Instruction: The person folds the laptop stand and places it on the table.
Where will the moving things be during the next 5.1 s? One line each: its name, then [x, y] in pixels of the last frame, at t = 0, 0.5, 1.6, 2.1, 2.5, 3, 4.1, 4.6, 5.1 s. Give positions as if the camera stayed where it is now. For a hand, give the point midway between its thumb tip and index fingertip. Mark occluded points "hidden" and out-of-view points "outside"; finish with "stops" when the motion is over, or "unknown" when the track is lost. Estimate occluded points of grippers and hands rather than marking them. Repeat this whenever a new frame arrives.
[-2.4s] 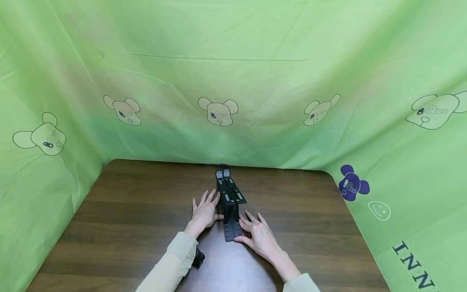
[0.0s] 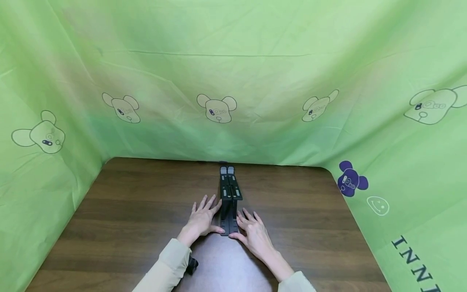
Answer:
left hand: [235, 215] [235, 215] [233, 194] [236, 191] [237, 189] [239, 178] [239, 164] [238, 162] [238, 158]
right hand: [245, 225] [245, 226] [257, 197] [251, 191] [250, 190] [251, 179] [257, 172] [256, 170] [253, 167]

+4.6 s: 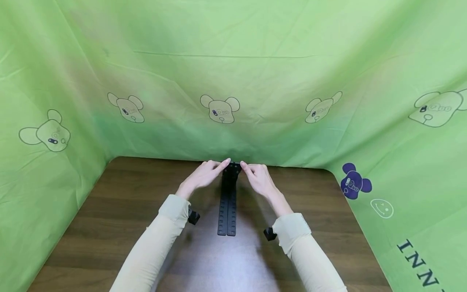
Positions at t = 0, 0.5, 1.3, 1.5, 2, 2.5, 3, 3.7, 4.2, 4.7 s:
left hand: [241, 163] [240, 159] [240, 164] [241, 166] [235, 175] [236, 174] [236, 175] [237, 175] [236, 178] [235, 183]
right hand: [258, 171] [256, 168] [255, 172] [252, 171] [252, 172] [253, 178] [248, 177] [248, 176] [249, 178] [247, 185]

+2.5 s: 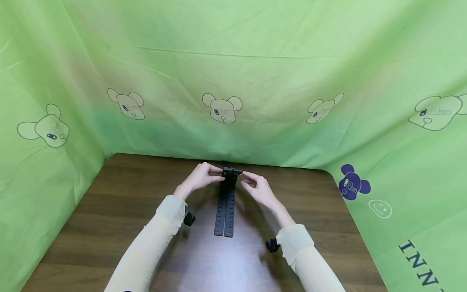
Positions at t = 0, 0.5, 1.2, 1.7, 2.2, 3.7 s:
left hand: [236, 174] [236, 175] [237, 175] [236, 177] [235, 182] [233, 195]
right hand: [253, 178] [248, 177] [248, 176] [249, 178] [247, 185] [245, 198]

